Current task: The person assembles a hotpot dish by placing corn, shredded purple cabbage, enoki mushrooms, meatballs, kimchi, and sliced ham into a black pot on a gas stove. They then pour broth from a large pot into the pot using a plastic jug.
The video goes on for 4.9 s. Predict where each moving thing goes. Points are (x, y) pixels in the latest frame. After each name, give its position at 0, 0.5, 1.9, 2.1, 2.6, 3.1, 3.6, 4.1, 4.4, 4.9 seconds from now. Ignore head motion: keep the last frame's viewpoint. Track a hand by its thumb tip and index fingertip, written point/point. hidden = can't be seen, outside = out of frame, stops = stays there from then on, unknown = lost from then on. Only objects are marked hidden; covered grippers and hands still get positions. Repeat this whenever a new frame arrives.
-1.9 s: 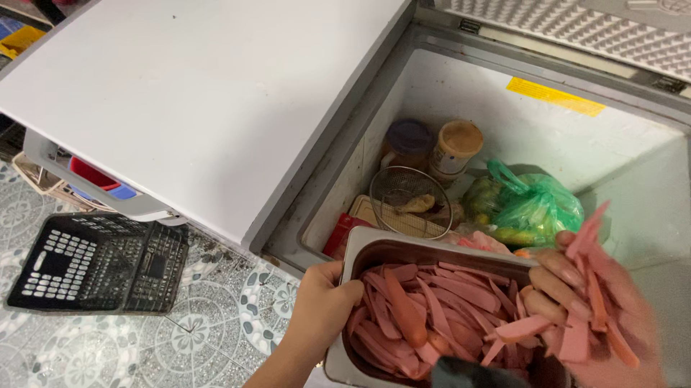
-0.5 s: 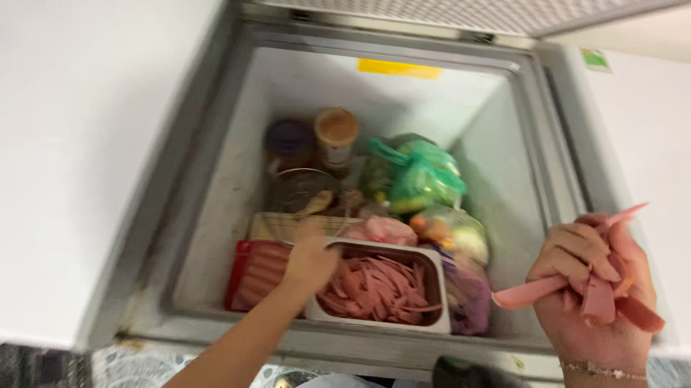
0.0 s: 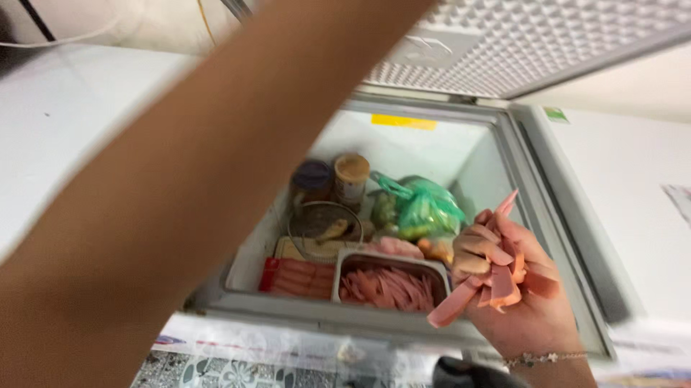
chest freezer lid: (497, 43) (511, 142) hidden hidden hidden hidden hidden hidden hidden hidden
handful of ham strips: (494, 275) outside hidden hidden hidden hidden hidden hidden hidden hidden
left hand: (470, 33)/(487, 19) (471, 166)/(474, 159) unknown
right hand: (508, 224)/(492, 226) outside unknown

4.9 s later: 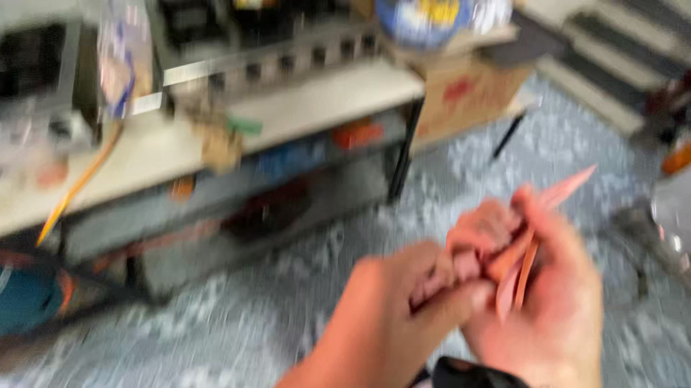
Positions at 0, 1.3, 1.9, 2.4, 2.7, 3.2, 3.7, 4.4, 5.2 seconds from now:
handful of ham strips: (510, 259) outside outside outside outside (294, 3) outside outside (278, 1)
left hand: (479, 295)/(447, 292) (257, 2)/(256, 7) outside outside outside outside outside outside/(271, 2) outside/(271, 1)
right hand: (537, 200)/(528, 218) outside outside outside outside outside outside outside outside

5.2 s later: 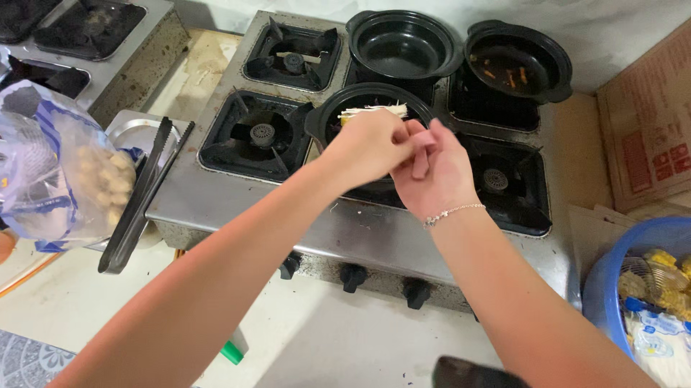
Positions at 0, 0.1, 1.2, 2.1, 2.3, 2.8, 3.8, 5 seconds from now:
handful of ham strips: (419, 153) (413, 157) (391, 147) (364, 157) (364, 157) (364, 157) hidden hidden
left hand: (425, 143)/(404, 155) (410, 134)/(401, 146) (397, 132)/(397, 125) outside/(633, 304) (635, 364)/(613, 302) (616, 373)/(588, 375) outside outside
right hand: (433, 120)/(408, 121) (423, 128)/(404, 123) (463, 105)/(438, 110) outside/(674, 345) outside outside outside outside

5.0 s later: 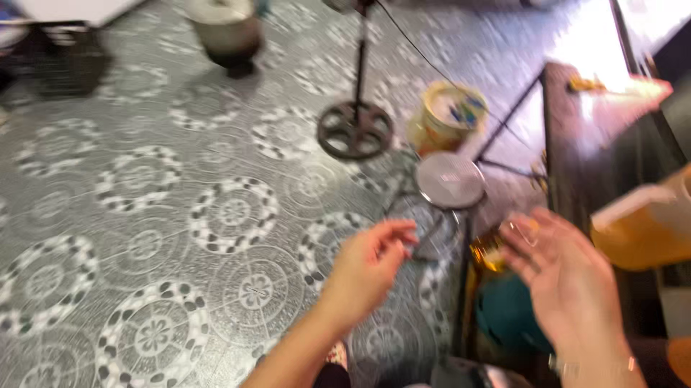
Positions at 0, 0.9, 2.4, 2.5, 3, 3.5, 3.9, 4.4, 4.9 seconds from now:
orange-stained plastic jug: (648, 224) (447, 99) outside outside outside outside outside (238, 22) (254, 48)
large aluminium pot lid: (219, 9) (219, 9) (219, 9) (219, 9) (219, 9) (220, 21) (211, 13) (148, 6) (139, 23)
left hand: (400, 247)/(413, 228) (316, 110)/(322, 107) outside outside (211, 8)/(213, 7) (220, 24)/(219, 26) (213, 18)/(212, 16) (139, 7)/(133, 3) (130, 26)/(123, 26)
right hand: (545, 231)/(536, 213) (429, 91)/(432, 94) outside outside outside outside outside (229, 23)/(237, 25) (239, 57)/(249, 59)

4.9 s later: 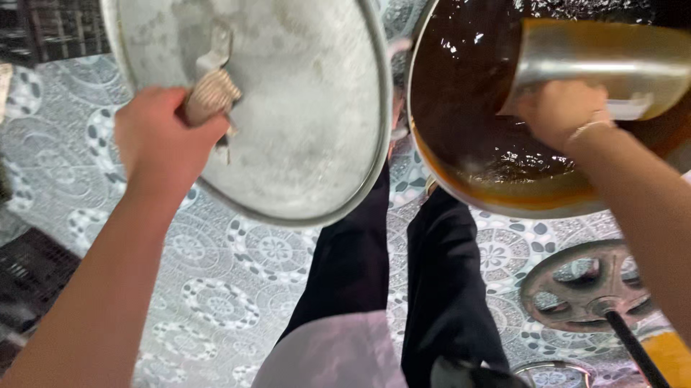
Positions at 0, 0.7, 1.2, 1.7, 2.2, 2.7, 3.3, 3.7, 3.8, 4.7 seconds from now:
orange-stained plastic jug: (599, 70) (538, 87) (495, 121) (549, 149) (632, 161) (517, 117) (480, 66) (469, 87) (474, 88) (599, 137)
large aluminium pot lid: (246, 86) (261, 104) (262, 124) (257, 146) (252, 141) (261, 111) (269, 91) (264, 97) (259, 98) (236, 135)
left hand: (225, 120)/(199, 112) (233, 166)/(213, 154) (234, 184)/(213, 170) (231, 178)/(209, 177) (232, 178)/(212, 176) (233, 174)/(212, 161) (230, 169)/(215, 151) (231, 172)/(213, 152) (228, 173)/(211, 150) (226, 177)/(209, 157)
right hand: (520, 104)/(545, 110) (477, 102)/(491, 101) (499, 135)/(511, 150) (549, 111)/(578, 129) (535, 122)/(564, 117) (472, 82)/(497, 89) (464, 53)/(473, 71) (480, 74)/(470, 96) (488, 86)/(480, 111) (522, 96)/(563, 109)

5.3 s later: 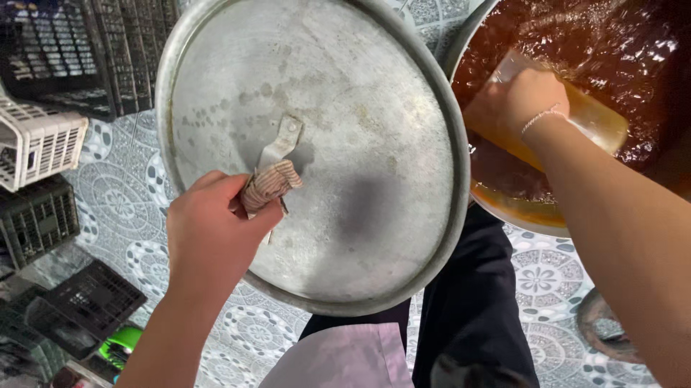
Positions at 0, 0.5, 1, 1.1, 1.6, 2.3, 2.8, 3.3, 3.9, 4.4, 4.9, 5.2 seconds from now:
orange-stained plastic jug: (545, 113) (549, 144) (519, 196) (519, 202) (546, 234) (537, 309) (468, 377) outside outside outside outside outside
large aluminium pot lid: (311, 151) (326, 173) (302, 180) (307, 174) (315, 173) (399, 172) (414, 119) (368, 342) hidden hidden hidden hidden
left hand: (277, 207)/(258, 198) (284, 193)/(261, 187) (270, 182)/(252, 162) (271, 177)/(251, 160) (285, 151)/(272, 127) (418, 132)/(427, 96) (431, 86)/(444, 48) outside outside outside outside outside
right hand: (488, 95)/(514, 99) (575, 159)/(555, 177) (549, 184)/(546, 213) (556, 185)/(552, 210) (614, 281)/(581, 287) outside outside outside outside outside outside outside

